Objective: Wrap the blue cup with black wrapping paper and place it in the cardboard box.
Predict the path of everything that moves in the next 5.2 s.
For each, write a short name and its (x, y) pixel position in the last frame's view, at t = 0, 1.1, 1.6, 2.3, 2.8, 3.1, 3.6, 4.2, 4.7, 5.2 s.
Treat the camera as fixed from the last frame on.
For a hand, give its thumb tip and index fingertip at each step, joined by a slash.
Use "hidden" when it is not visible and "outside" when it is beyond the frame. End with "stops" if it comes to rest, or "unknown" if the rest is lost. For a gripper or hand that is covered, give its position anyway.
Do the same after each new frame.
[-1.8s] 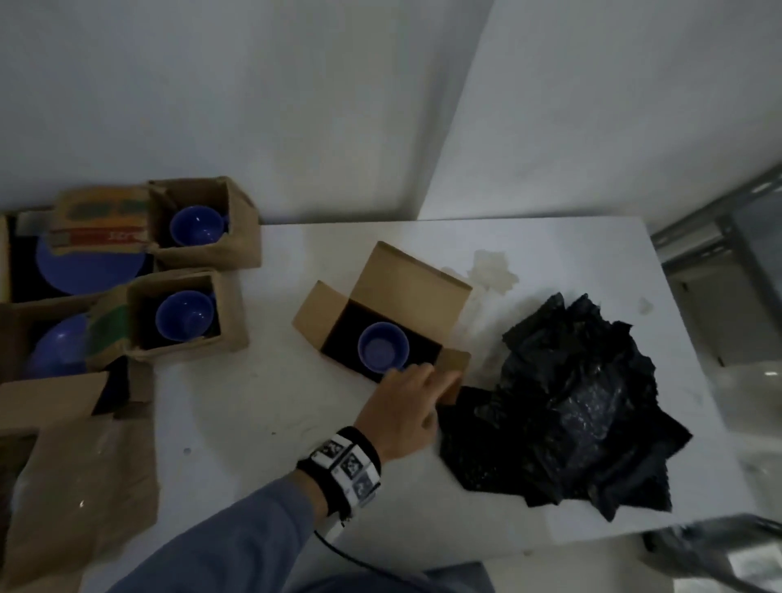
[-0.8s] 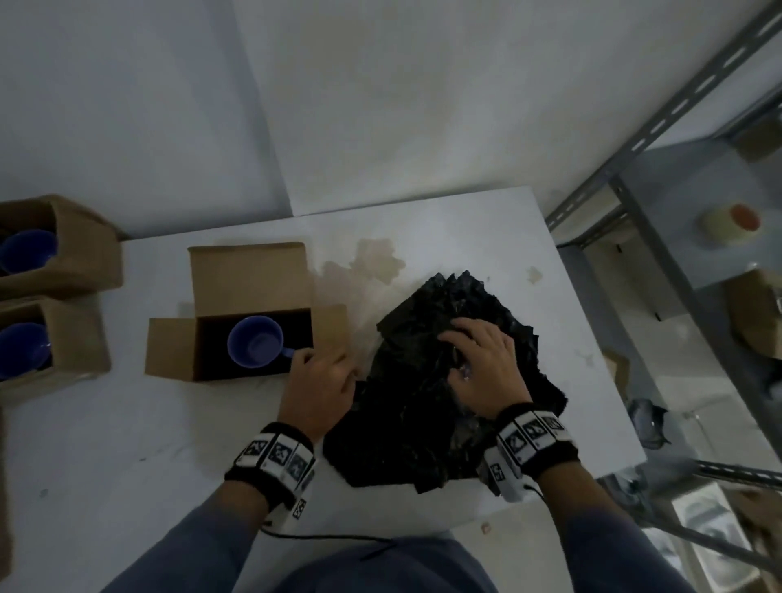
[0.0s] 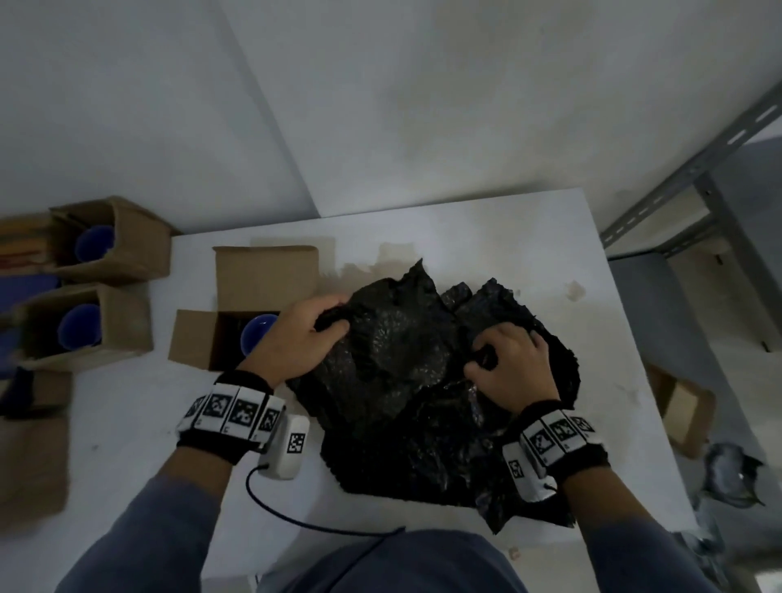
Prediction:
black wrapping sheet: (381, 345) (285, 386) (232, 332) (226, 327) (250, 335) stops
left hand: (347, 318)/(354, 294) (197, 358)/(208, 366) (153, 299)/(164, 312) (215, 359)/(228, 319) (232, 370)/(238, 328) (242, 361)/(242, 328) (241, 362)/(245, 325) (245, 356)/(239, 331) (245, 359)/(245, 330) (239, 356)/(248, 322)
right hand: (468, 365)/(475, 349) (373, 339)/(387, 329) (325, 298)/(333, 309) (269, 349)/(262, 315) (285, 364)/(287, 324) (282, 363)/(291, 327) (279, 364)/(285, 321) (278, 354)/(287, 337) (271, 363)/(289, 321) (287, 355)/(294, 337)

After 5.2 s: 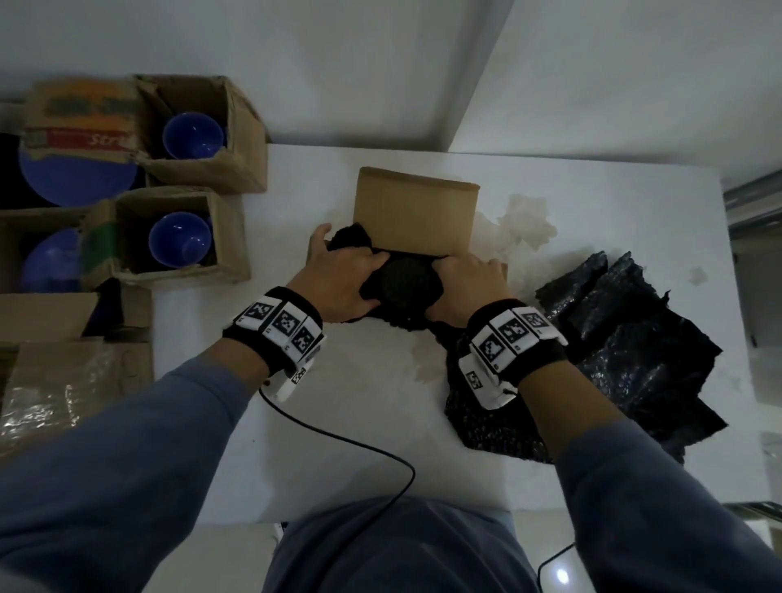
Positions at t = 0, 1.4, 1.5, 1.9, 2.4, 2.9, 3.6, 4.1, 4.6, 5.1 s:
plain brown cardboard box: (412, 235) (412, 235) (412, 235) (412, 235) (412, 235) (412, 235) (418, 285) (402, 320) stops
black wrapping sheet: (404, 284) (404, 282) (402, 283) (401, 283) (401, 285) (403, 284) (399, 308) (381, 344) stops
left hand: (376, 298)/(383, 261) (371, 305)/(377, 264) (369, 305)/(376, 266) (370, 299)/(382, 259) (370, 302)/(378, 267) (363, 298)/(378, 262) (342, 331)/(365, 338) (403, 361)/(383, 285) (401, 354)/(378, 295) (408, 364)/(379, 297)
right hand: (435, 305)/(442, 286) (422, 311)/(430, 270) (423, 314)/(430, 270) (427, 302)/(437, 282) (439, 302)/(434, 279) (434, 306)/(438, 281) (466, 320)/(475, 333) (414, 365)/(412, 346) (414, 384)/(417, 360) (414, 388)/(417, 363)

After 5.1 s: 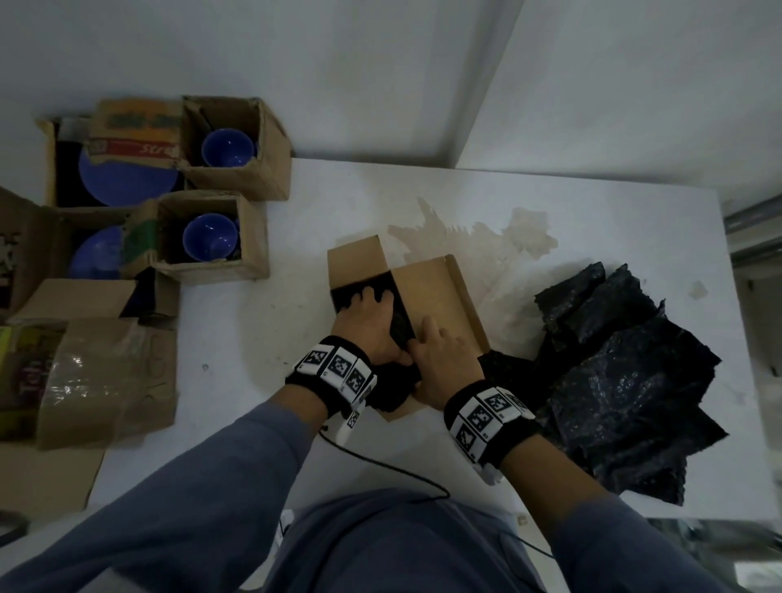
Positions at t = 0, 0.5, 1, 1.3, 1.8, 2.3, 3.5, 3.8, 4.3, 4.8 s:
plain brown cardboard box: (406, 320) (406, 322) (407, 320) (407, 312) (405, 314) (405, 329) (369, 344) stops
black wrapping sheet: (389, 340) (388, 341) (390, 340) (395, 330) (406, 334) (413, 346) stops
left hand: (411, 360)/(387, 298) (413, 361)/(388, 294) (410, 356)/(388, 286) (372, 350)/(373, 304) (369, 368)/(392, 370) (360, 335)/(384, 308) (409, 385)/(423, 311) (411, 382)/(423, 308) (413, 379)/(424, 305) (416, 373)/(423, 308)
right hand: (416, 383)/(419, 360) (415, 388)/(419, 360) (413, 390)/(418, 360) (445, 348)/(437, 342) (424, 381)/(420, 363) (435, 383)/(438, 384) (422, 373)/(434, 327) (422, 377)/(432, 323) (421, 369)/(430, 321) (424, 368)/(432, 320)

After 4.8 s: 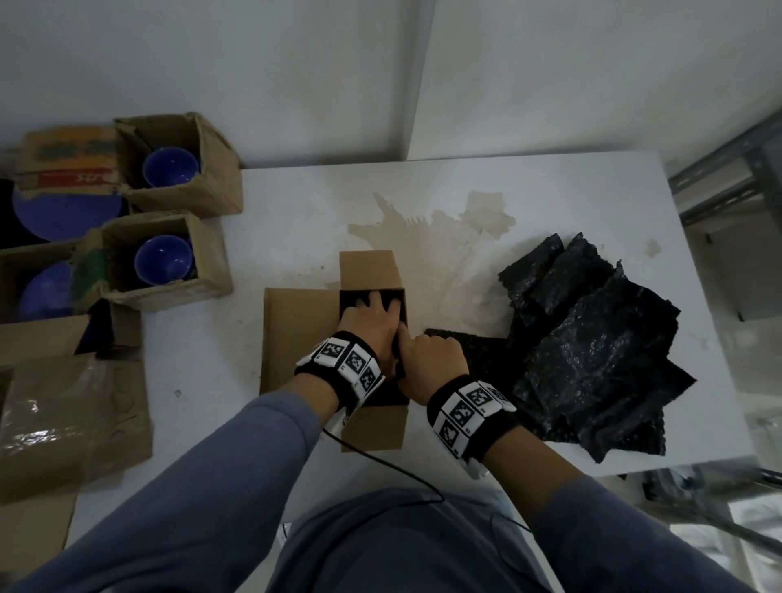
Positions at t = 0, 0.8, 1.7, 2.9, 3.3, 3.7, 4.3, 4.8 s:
plain brown cardboard box: (342, 342) (342, 340) (343, 344) (323, 330) (340, 312) stops
black wrapping sheet: (384, 345) (384, 344) (385, 346) (343, 345) stops
left hand: (392, 367)/(392, 302) (382, 385)/(387, 293) (396, 377)/(396, 292) (359, 401)/(376, 372) (301, 402)/(329, 384) (363, 359)/(317, 307) (281, 353)/(245, 329) (314, 359)/(317, 335)
right hand: (399, 361)/(401, 312) (396, 373)/(397, 293) (394, 379)/(397, 312) (389, 321)/(401, 315) (394, 355)/(419, 345) (401, 349)/(419, 346) (403, 353)/(414, 328) (394, 341)/(391, 335)

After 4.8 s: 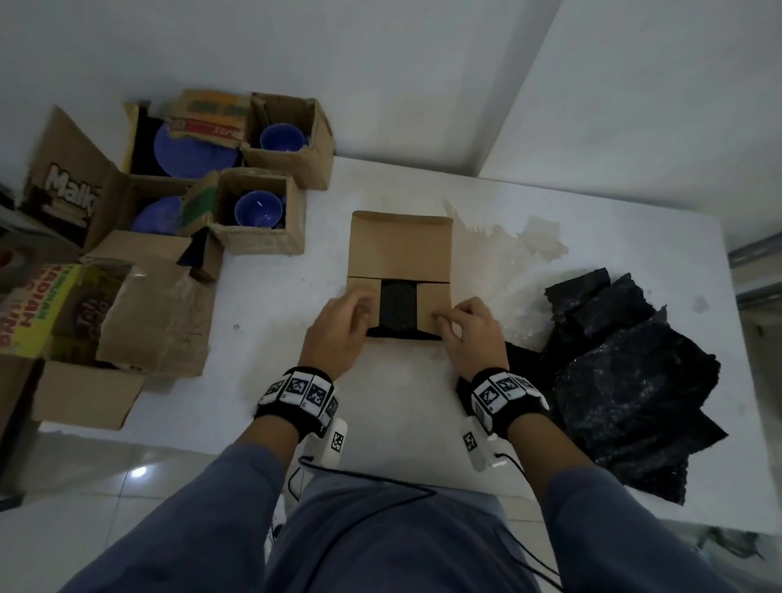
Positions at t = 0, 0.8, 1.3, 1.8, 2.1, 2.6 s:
plain brown cardboard box: (398, 284) (401, 303) (402, 307) (398, 305) (402, 305) (408, 310)
left hand: (368, 317)/(375, 296) (374, 314)/(360, 270) (359, 332)/(356, 296) (360, 335)/(347, 312) (381, 347)/(369, 297) (415, 333)/(411, 276)
right hand: (441, 320)/(437, 316) (430, 319)/(453, 274) (433, 330)/(447, 301) (431, 340)/(444, 322) (439, 323)/(445, 322) (419, 311)/(423, 276)

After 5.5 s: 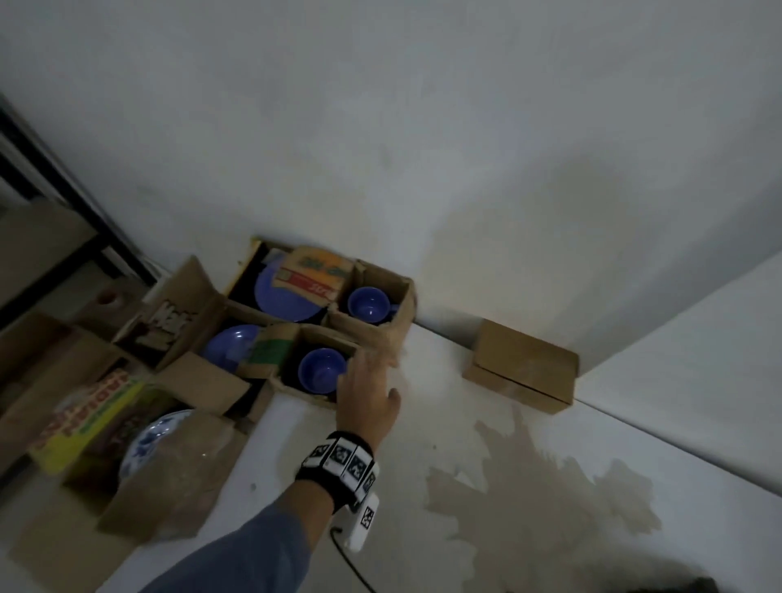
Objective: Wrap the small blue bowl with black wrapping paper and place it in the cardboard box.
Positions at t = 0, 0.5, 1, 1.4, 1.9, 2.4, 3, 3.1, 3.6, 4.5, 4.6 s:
cardboard box with green tape: (312, 367) (323, 389) (495, 554) outside outside stops
small blue bowl: (321, 370) (337, 390) (474, 526) (493, 557) (488, 555) (488, 555) (488, 555) (488, 555) (488, 555) hidden hidden
glossy black wrapping sheet: hidden hidden hidden hidden hidden hidden outside outside outside (514, 572) (523, 583)

